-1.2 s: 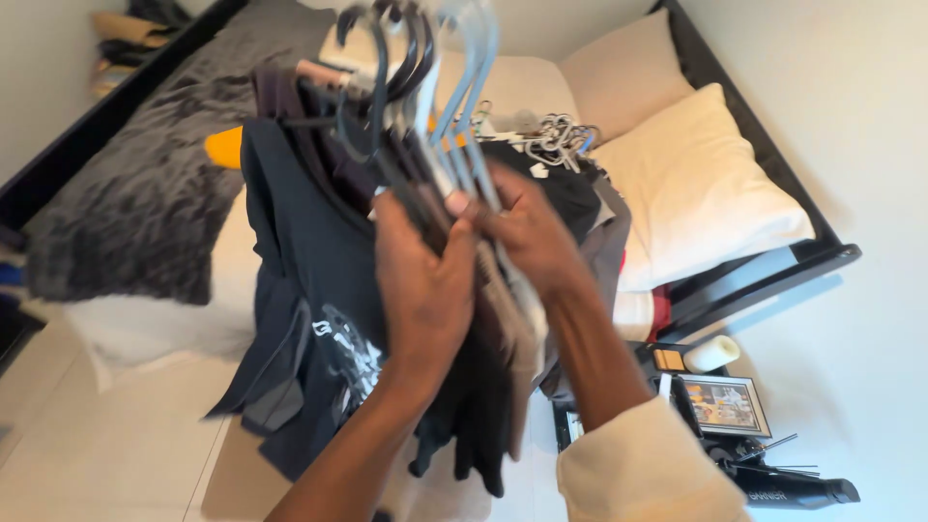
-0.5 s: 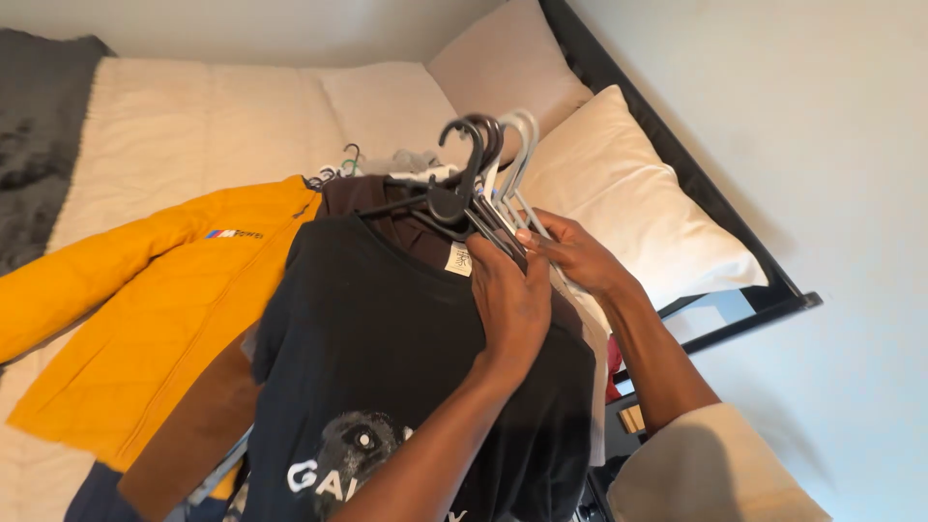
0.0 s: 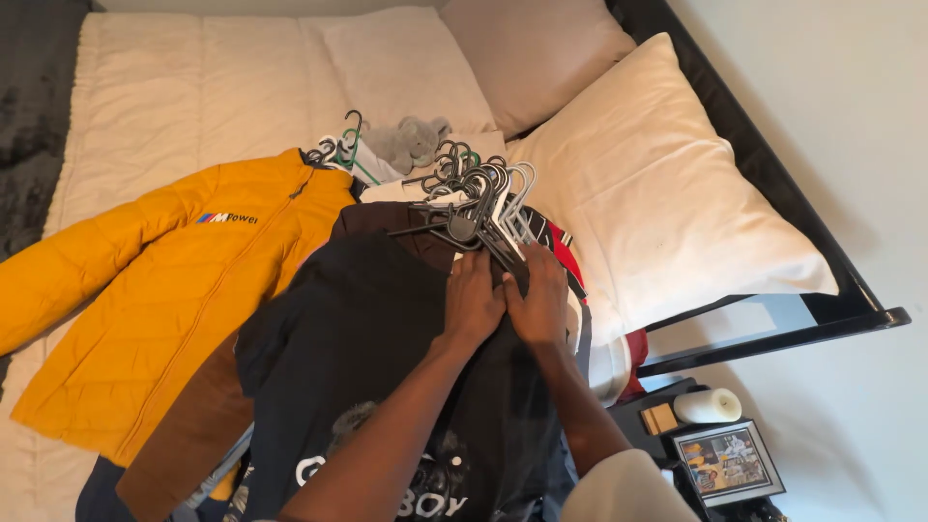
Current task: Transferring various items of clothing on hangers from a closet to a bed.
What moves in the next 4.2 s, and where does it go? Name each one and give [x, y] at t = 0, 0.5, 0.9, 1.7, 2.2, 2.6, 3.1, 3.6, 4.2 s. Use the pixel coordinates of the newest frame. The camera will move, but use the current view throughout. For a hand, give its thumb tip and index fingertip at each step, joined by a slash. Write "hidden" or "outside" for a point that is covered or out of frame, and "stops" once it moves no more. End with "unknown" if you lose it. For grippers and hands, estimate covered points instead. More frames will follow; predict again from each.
bunch of shirts on hangers with black graphic T-shirt: [406, 377] [404, 416] [403, 421] [439, 374] [437, 368] [440, 375] [439, 384] [440, 384] [454, 318]
left hand: [502, 287]/[487, 249] [425, 368]/[386, 339] [400, 459]/[345, 436] [442, 284]/[440, 223] [436, 279]/[442, 250] [438, 267]/[454, 215] [448, 285]/[431, 239] [439, 284]/[440, 253] [458, 228]/[463, 184]
right hand: [508, 276]/[522, 246] [468, 332]/[463, 305] [482, 341]/[527, 276] [502, 304]/[528, 256] [500, 302]/[522, 263] [498, 297]/[516, 267] [509, 303]/[519, 264] [511, 314]/[525, 273] [548, 272]/[556, 218]

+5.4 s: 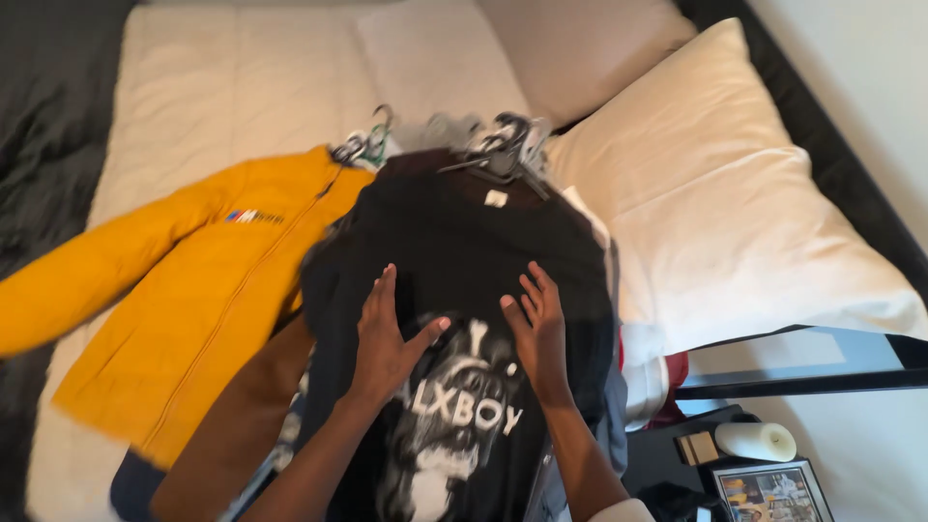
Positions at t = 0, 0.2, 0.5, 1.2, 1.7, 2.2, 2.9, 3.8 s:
left hand: [447, 333]/[386, 274] [399, 375]/[328, 325] [258, 505]/[163, 502] outside unknown
right hand: [504, 300]/[532, 265] [462, 325]/[485, 283] [322, 423]/[324, 359] outside unknown

